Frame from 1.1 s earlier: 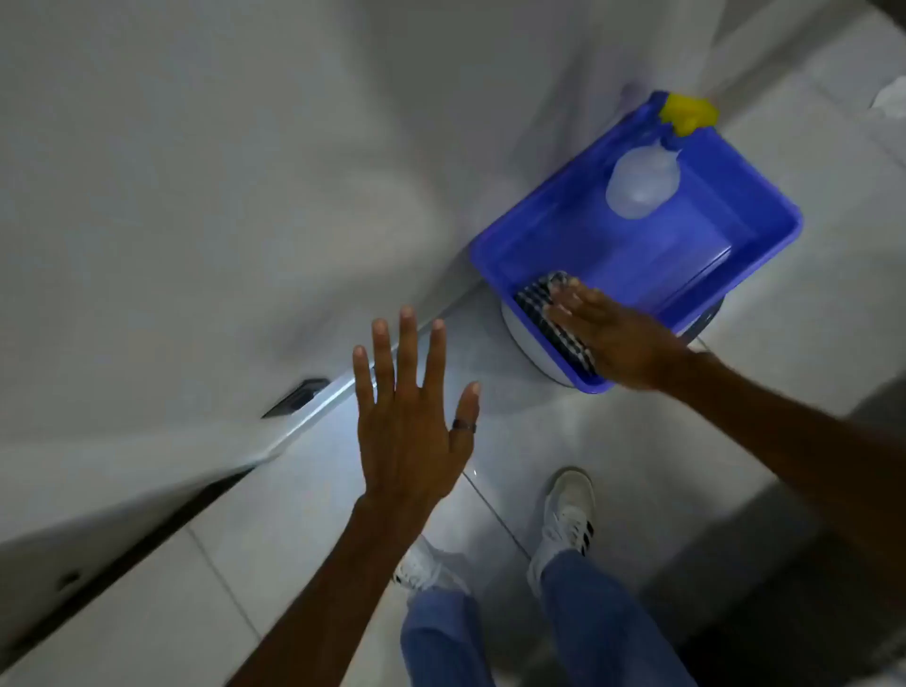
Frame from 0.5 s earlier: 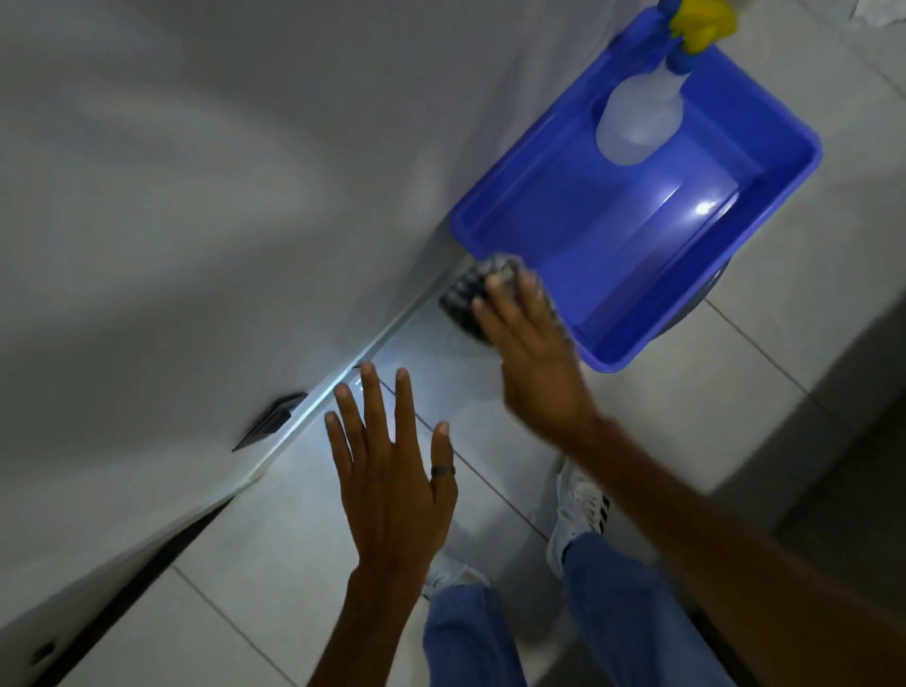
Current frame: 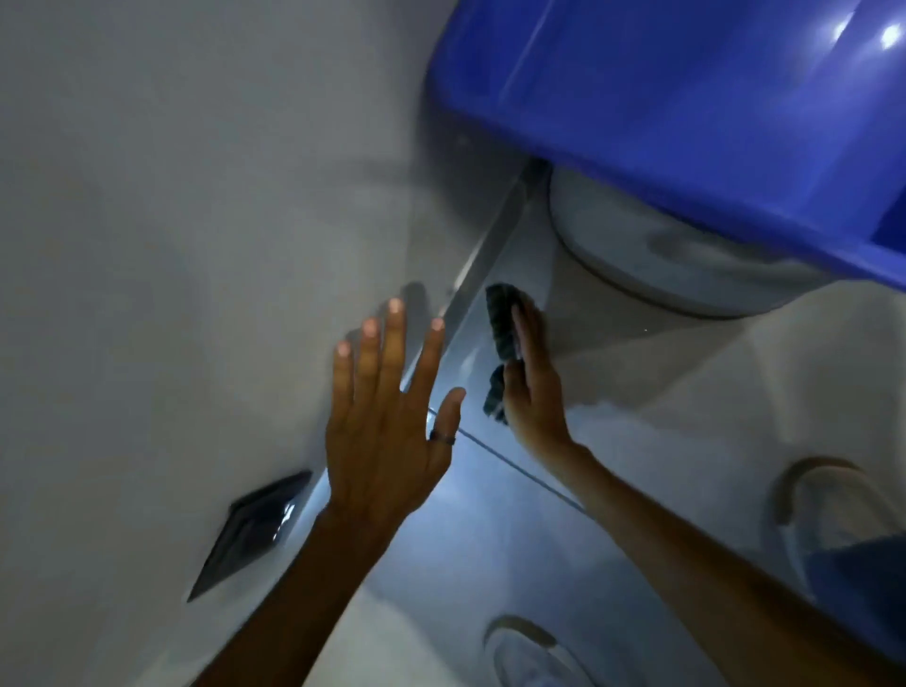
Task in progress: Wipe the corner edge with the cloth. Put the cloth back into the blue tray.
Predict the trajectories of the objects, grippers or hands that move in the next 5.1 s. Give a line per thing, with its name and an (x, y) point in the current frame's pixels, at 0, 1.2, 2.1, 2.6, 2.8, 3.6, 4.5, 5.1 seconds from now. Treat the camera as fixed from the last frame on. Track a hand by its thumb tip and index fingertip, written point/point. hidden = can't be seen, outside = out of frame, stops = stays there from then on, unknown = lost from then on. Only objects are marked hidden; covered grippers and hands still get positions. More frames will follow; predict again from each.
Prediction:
black and white checkered cloth: (503, 344) (495, 236) (395, 423) (410, 402) (450, 323) (469, 288) (453, 299) (542, 420)
left hand: (449, 380)/(418, 309) (328, 421)/(329, 353) (306, 466)/(301, 405) (309, 461)/(301, 401) (317, 459)/(314, 393) (348, 417)/(346, 350) (353, 413)/(339, 351) (351, 529)/(254, 389)
right hand: (515, 360)/(520, 304) (465, 260)/(499, 239) (355, 460)/(397, 415) (379, 420)/(416, 388) (423, 341)/(460, 313) (441, 310)/(470, 274) (432, 323)/(464, 290) (593, 464)/(576, 361)

